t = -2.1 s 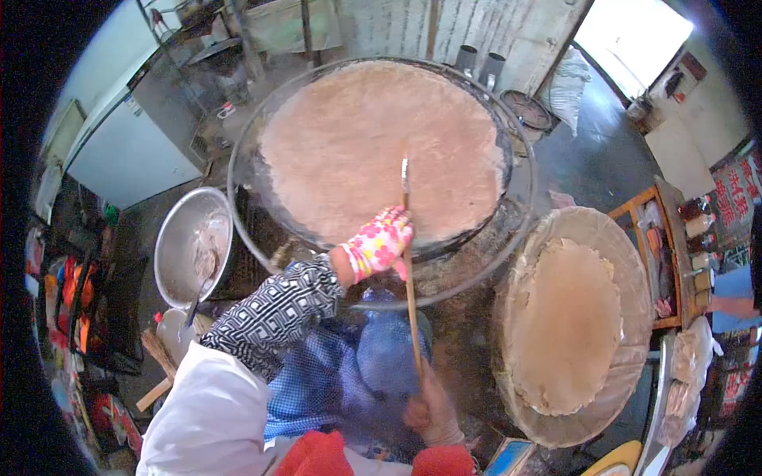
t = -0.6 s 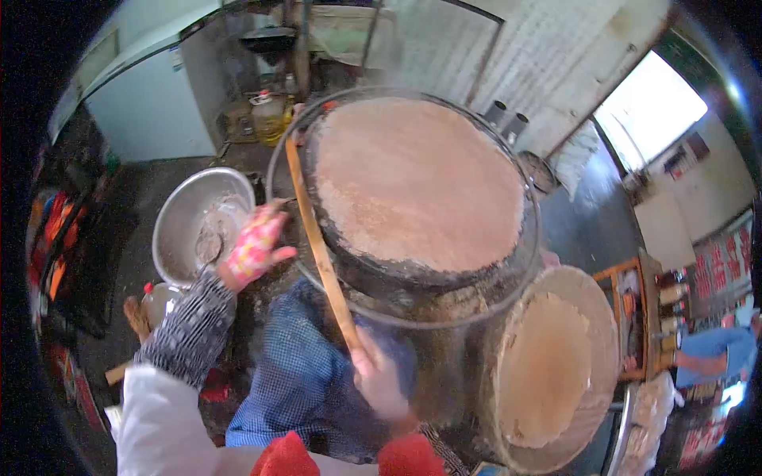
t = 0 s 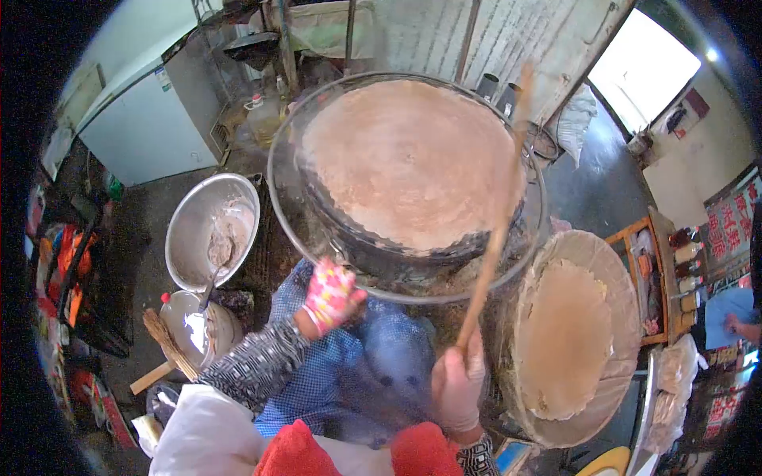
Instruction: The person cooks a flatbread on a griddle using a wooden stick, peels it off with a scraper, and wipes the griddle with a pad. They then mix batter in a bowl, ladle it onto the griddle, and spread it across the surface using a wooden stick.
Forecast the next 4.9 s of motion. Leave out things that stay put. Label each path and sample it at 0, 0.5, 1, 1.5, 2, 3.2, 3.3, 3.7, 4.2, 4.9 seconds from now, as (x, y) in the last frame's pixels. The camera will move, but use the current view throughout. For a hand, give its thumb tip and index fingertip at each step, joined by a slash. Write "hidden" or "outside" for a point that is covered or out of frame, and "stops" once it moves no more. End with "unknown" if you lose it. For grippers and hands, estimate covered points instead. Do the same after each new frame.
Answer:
long flat wooden stick: (500, 226) (499, 307) (445, 222) (344, 214) (456, 238) (401, 245) (367, 239) (345, 218) (361, 232) (526, 250)
left hand: (362, 297)/(350, 279) (493, 314)/(515, 272) (442, 198)/(443, 178) (332, 215)/(333, 174) (451, 243)/(458, 212) (397, 249)/(401, 211) (363, 242)/(365, 203) (295, 246)/(290, 225) (353, 289)/(344, 257) (516, 260)/(536, 224)
right hand: (457, 355)/(464, 329) (467, 401)/(466, 389) (450, 275)/(444, 258) (369, 293)/(372, 267) (463, 326)/(455, 310) (423, 340)/(412, 321) (391, 331)/(387, 307) (366, 293)/(368, 265) (381, 338)/(387, 309) (512, 333)/(517, 316)

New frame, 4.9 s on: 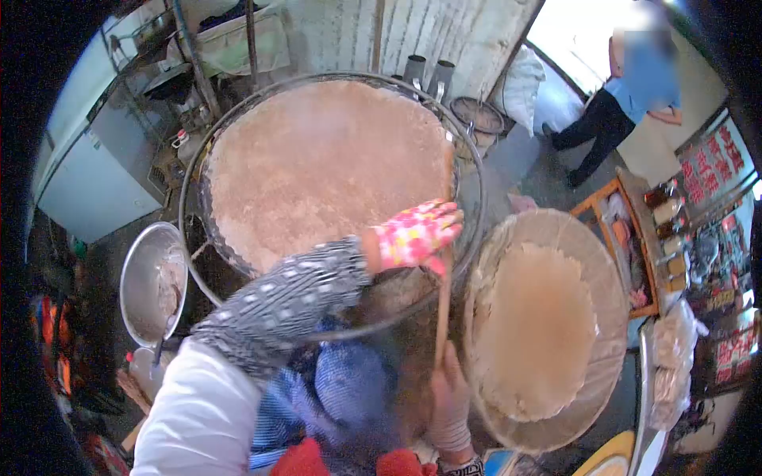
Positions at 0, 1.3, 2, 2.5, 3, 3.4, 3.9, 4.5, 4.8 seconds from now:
long flat wooden stick: (446, 262) (301, 297) (282, 284) (234, 259) (219, 278) (371, 295) (330, 223) (229, 252) (347, 294)
left hand: (438, 274)/(458, 224) (291, 319)/(290, 252) (295, 298)/(281, 257) (228, 318)/(212, 295) (278, 358)/(267, 330) (371, 306)/(385, 260) (327, 213)/(332, 184) (230, 255)/(223, 214) (338, 326)/(348, 264)
right hand: (436, 370)/(446, 345) (327, 404)/(337, 378) (326, 386)/(318, 365) (275, 341)/(278, 312) (267, 376)/(267, 344) (357, 400)/(358, 374) (342, 301)/(336, 279) (254, 330)/(256, 302) (351, 406)/(365, 375)

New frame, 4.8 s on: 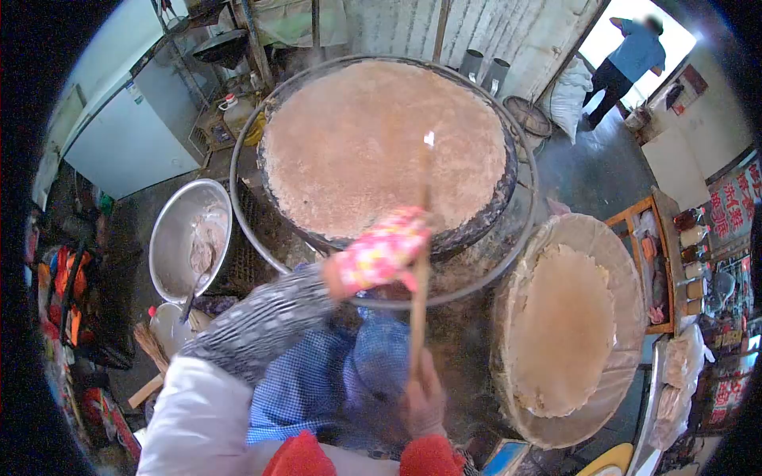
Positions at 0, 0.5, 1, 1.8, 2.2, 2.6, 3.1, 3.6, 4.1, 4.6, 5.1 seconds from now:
long flat wooden stick: (421, 262) (367, 260) (342, 223) (380, 302) (396, 291) (308, 248) (478, 232) (382, 200) (292, 224) (316, 244) (397, 284)
left hand: (408, 292)/(428, 233) (371, 283)/(369, 233) (285, 276)/(273, 253) (383, 345)/(386, 279) (391, 306)/(400, 257) (307, 256)/(298, 207) (478, 240)/(488, 202) (385, 205)/(377, 171) (272, 251)/(260, 206) (309, 298)/(295, 279) (389, 295)/(400, 229)
right hand: (408, 373)/(425, 343) (399, 367)/(388, 346) (354, 289)/(360, 267) (398, 425)/(407, 399) (407, 408)/(400, 384) (344, 340)/(345, 309) (475, 324)/(475, 306) (410, 290)/(397, 275) (345, 325)/(346, 295) (352, 335)/(355, 307) (396, 406)/(407, 373)

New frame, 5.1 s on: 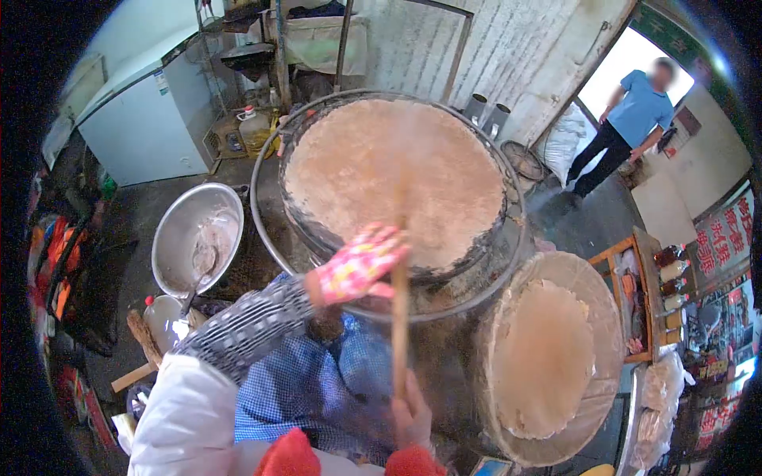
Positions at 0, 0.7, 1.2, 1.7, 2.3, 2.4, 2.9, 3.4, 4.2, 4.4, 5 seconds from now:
long flat wooden stick: (400, 292) (350, 242) (390, 306) (318, 272) (329, 272) (274, 271) (442, 334) (427, 284) (319, 266) (392, 309) (388, 278)
left hand: (393, 300)/(407, 245) (348, 242)/(343, 209) (387, 312)/(397, 265) (305, 270)/(303, 225) (284, 272)/(284, 268) (305, 288)/(301, 278) (431, 350)/(455, 303) (423, 275)/(429, 246) (312, 257)/(308, 219) (386, 305)/(395, 255) (386, 260)/(386, 233)
right hand: (389, 401)/(401, 371) (380, 324)/(371, 309) (384, 408)/(393, 386) (359, 361)/(361, 333) (351, 355)/(356, 328) (323, 367)/(323, 337) (415, 447)/(429, 426) (413, 388)/(415, 366) (358, 359)/(360, 328) (393, 419)/(406, 396) (401, 374)/(396, 355)

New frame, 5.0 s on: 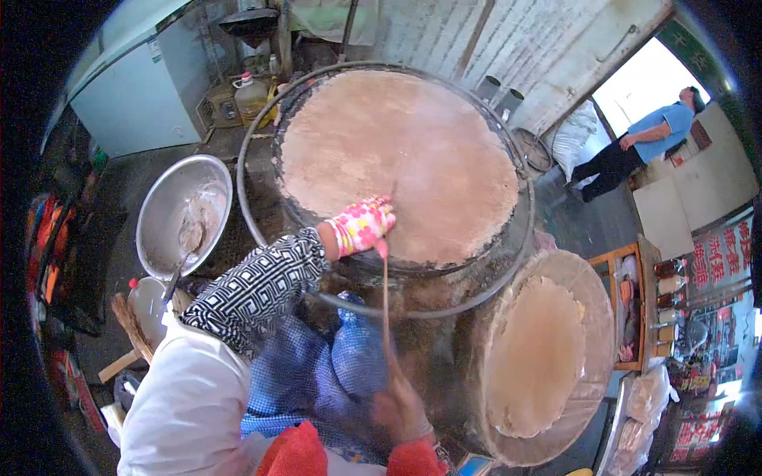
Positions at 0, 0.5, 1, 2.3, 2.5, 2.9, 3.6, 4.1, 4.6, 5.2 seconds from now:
long flat wooden stick: (386, 274) (394, 253) (300, 267) (481, 263) (490, 266) (214, 327) (160, 375) stops
blue scraper with wooden grip: (476, 465) (476, 465) (476, 465) (476, 465) (476, 465) (476, 465) (476, 465) (476, 465) (476, 465) outside
left hand: (384, 251)/(387, 221) (266, 262)/(269, 229) (311, 305)/(312, 284) (279, 260)/(271, 260) (302, 269)/(301, 276) (318, 410)/(314, 405) (279, 391)/(266, 346) (292, 353)/(284, 330) (271, 330)/(261, 317) (262, 343)/(250, 331)
right hand: (395, 381)/(390, 357) (388, 361)/(395, 336) (347, 387)/(349, 357) (477, 334)/(488, 310) (452, 317)/(462, 295) (231, 391)/(230, 372) unknown

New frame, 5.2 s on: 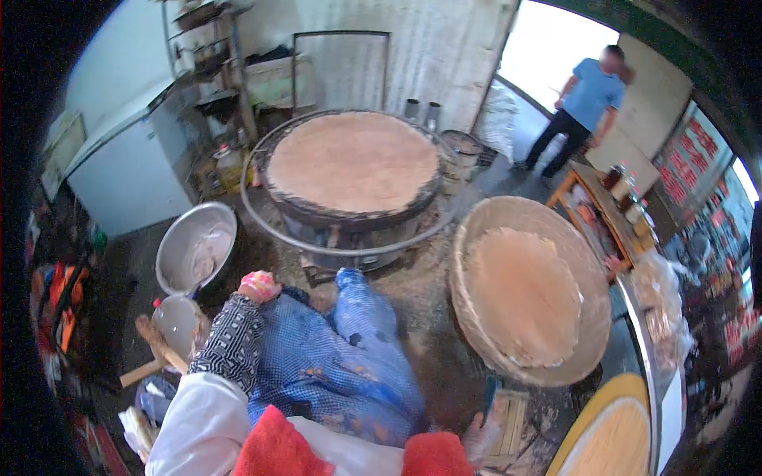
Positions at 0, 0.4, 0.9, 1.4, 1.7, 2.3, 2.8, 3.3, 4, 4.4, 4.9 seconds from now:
blue scraper with wooden grip: (489, 399) (439, 268) (334, 218) (338, 214) (342, 216) (343, 217) (337, 215) (331, 204) (320, 197) (297, 191) (297, 190)
left hand: (281, 286)/(271, 286) (287, 284)/(278, 287) (286, 276)/(274, 275) (226, 203)/(229, 184) (247, 211)/(246, 209) (344, 292)/(344, 275) (288, 271)/(274, 252) (291, 272)/(277, 255) (291, 267)/(280, 253) (240, 227)/(230, 215) (252, 215)/(253, 214)
right hand: (474, 407)/(493, 401) (422, 282)/(425, 268) (349, 210)/(346, 208) (350, 204)/(350, 203) (350, 206)/(350, 205) (356, 208)/(355, 207) (350, 204)/(353, 204) (349, 197)/(345, 194) (341, 190)/(333, 190) (316, 187)/(310, 185) (316, 187)/(311, 185)

